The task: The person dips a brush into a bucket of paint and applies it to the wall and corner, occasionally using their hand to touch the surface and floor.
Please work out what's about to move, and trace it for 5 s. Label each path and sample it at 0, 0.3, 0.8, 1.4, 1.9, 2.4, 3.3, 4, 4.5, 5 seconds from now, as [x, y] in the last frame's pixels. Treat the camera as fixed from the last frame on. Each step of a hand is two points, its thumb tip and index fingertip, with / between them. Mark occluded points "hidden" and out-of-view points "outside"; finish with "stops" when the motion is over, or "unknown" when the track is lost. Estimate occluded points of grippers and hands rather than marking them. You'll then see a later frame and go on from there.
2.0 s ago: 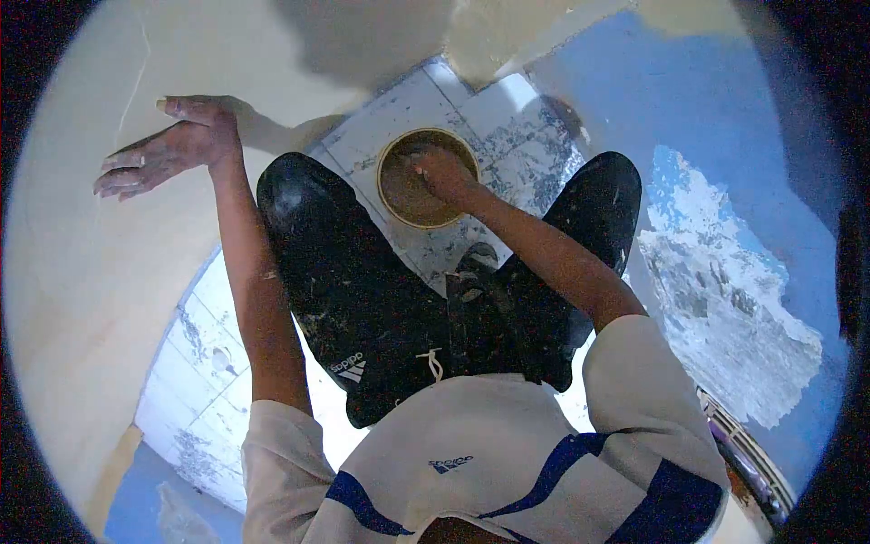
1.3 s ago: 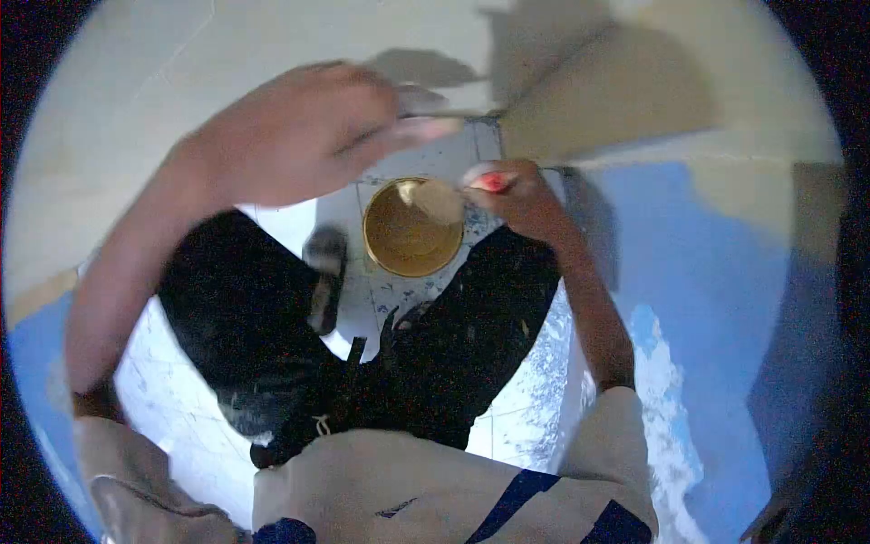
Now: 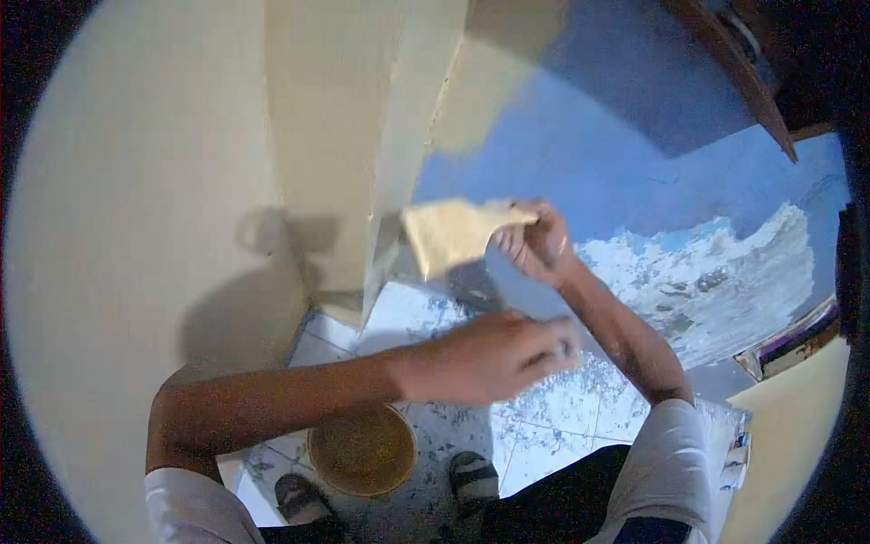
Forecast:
wide paintbrush with red-tipped handle: [476, 227] [567, 105] [599, 47] outside outside outside [481, 27] [456, 105] [427, 167] [514, 18]
left hand: [564, 370]/[558, 359] [459, 359]/[456, 345] [446, 368]/[445, 356] [422, 359]/[417, 347] [414, 362]/[412, 348] [411, 361]/[410, 345] [408, 365]/[405, 348] [400, 365]/[398, 350] [395, 365]/[392, 351] [388, 354]/[385, 340]
right hand: [530, 194]/[495, 206] [600, 111]/[589, 98] [618, 54]/[614, 47] [610, 11]/outside [566, 9]/outside outside [501, 51]/[486, 41] [477, 117]/[467, 110] [435, 191]/[430, 177] [517, 36]/[513, 21]

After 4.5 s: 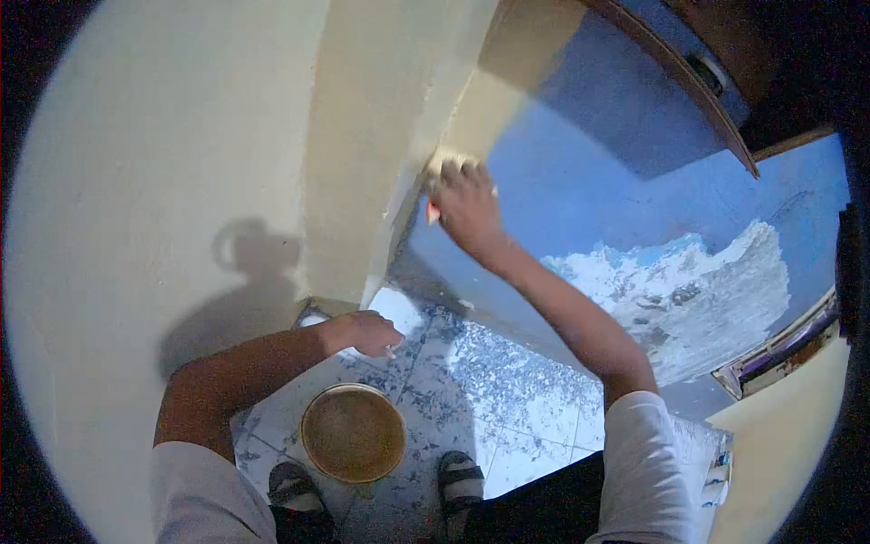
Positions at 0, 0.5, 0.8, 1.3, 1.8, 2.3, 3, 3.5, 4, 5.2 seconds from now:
wide paintbrush with red-tipped handle: [436, 177] [521, 62] [424, 199] [494, 147] [423, 229] [490, 136] [397, 262] [523, 129] [419, 295] [517, 355]
left hand: [390, 358]/[387, 345] [383, 347]/[381, 335] [381, 348]/[377, 336] [373, 363]/[370, 349] [378, 365]/[376, 353] [369, 360]/[368, 348] [370, 360]/[369, 350] [379, 350]/[380, 340] [350, 357]/[346, 346] [478, 243]/[472, 236]
right hand: [442, 198]/[438, 185] [522, 76]/[520, 64] [429, 220]/[425, 212] [499, 147]/[500, 143] [429, 254]/[428, 249] [498, 136]/[493, 130] [405, 280]/[404, 276] [517, 130]/[518, 127] [425, 287]/[424, 285] [519, 355]/[515, 346]

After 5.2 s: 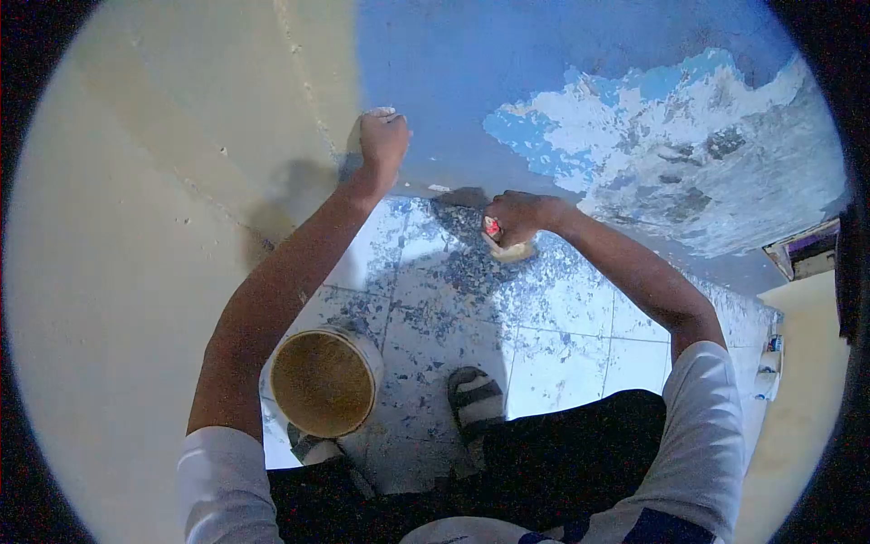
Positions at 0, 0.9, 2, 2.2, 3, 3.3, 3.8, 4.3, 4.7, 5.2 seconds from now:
wide paintbrush with red-tipped handle: [503, 245] [507, 242] [506, 239] [504, 238] [493, 248] [484, 256] [397, 298] [305, 381] [320, 386] [323, 334]
left hand: [404, 117]/[398, 111] [427, 69]/[403, 62] [471, 162]/[472, 106] [488, 182]/[503, 125] [515, 236]/[512, 175] [465, 113]/[399, 66] [353, 216]/[360, 201] [338, 291]/[329, 275] [340, 286]/[356, 266] [356, 292]/[369, 277]
right hand: [505, 245]/[499, 233] [510, 246]/[501, 232] [508, 243]/[500, 228] [501, 239]/[491, 222] [485, 245]/[468, 223] [491, 258]/[480, 247] [407, 302]/[396, 297] [317, 383]/[314, 379] [326, 395]/[316, 392] [321, 404]/[322, 400]

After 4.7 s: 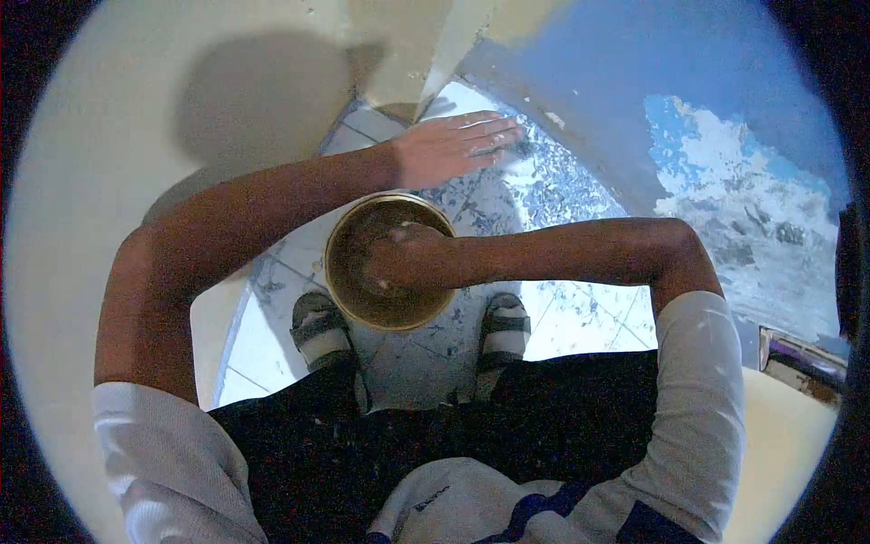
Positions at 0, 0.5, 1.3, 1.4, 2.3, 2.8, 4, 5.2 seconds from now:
wide paintbrush with red-tipped handle: [385, 265] [427, 206] [509, 101] [503, 103] [514, 95] [496, 118] [466, 105] [478, 78]
left hand: [474, 162]/[506, 150] [486, 177]/[507, 167] [400, 191]/[393, 175] [404, 189]/[397, 172] [396, 183]/[393, 170] [384, 162]/[385, 154] [385, 184]/[361, 177] [386, 183]/[361, 175]
right hand: [389, 278]/[375, 272] [376, 288]/[375, 283] [537, 103]/[525, 99] [529, 106]/[517, 100] [550, 101]/[534, 93] [515, 138]/[511, 128] [459, 112]/[457, 109] [472, 81]/[468, 85]

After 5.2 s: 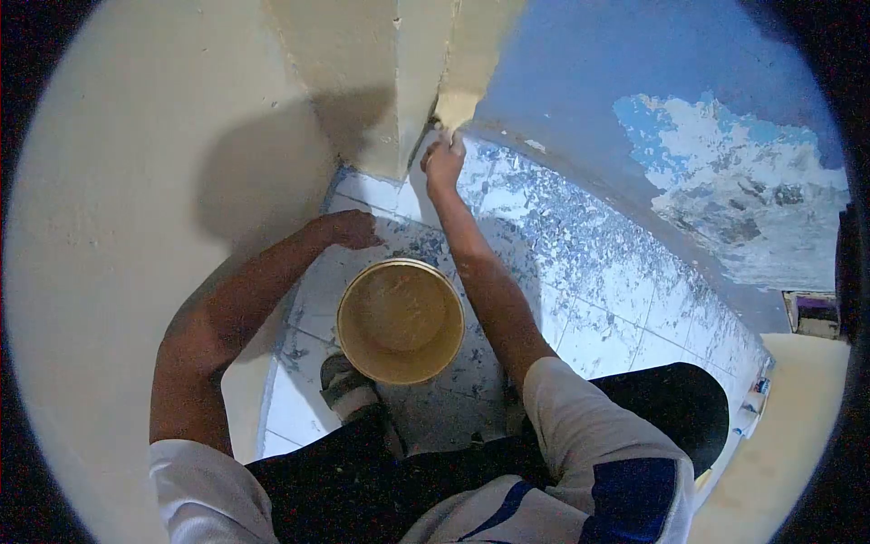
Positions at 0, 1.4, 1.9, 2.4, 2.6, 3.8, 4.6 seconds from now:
wide paintbrush with red-tipped handle: [450, 124] [448, 144] [519, 20] [459, 146] [466, 139] [465, 83] [440, 148]
right hand: [446, 128]/[443, 133] [450, 160]/[453, 151] [501, 43]/[513, 33] [457, 155]/[462, 147] [465, 153]/[472, 147] [450, 87]/[455, 79] [436, 146]/[429, 148]

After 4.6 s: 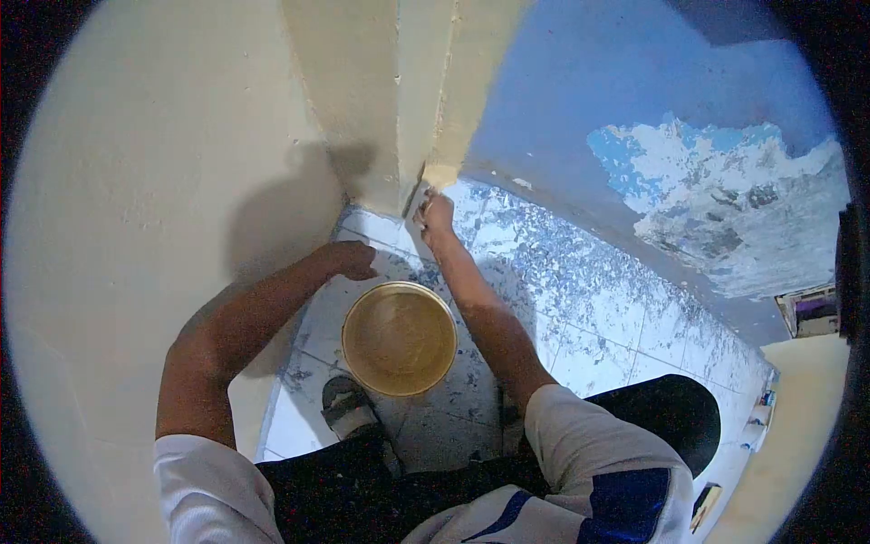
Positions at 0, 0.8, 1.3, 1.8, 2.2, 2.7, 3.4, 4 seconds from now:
wide paintbrush with red-tipped handle: [435, 186] [499, 126] [375, 340] [374, 341] [381, 340] [460, 222] [460, 197] [464, 200]
left hand: [377, 280]/[361, 267] [374, 272]/[369, 260] [359, 257]/[353, 248] [379, 262]/[373, 249] [374, 270]/[371, 259] [361, 247]/[358, 237] [383, 265]/[372, 249] [372, 268]/[363, 257]
right hand: [432, 185]/[426, 187] [502, 168]/[496, 151] [381, 334]/[370, 322] [384, 339]/[380, 328] [391, 339]/[386, 330] [489, 210]/[487, 218] [466, 217]/[464, 220] [455, 216]/[455, 218]

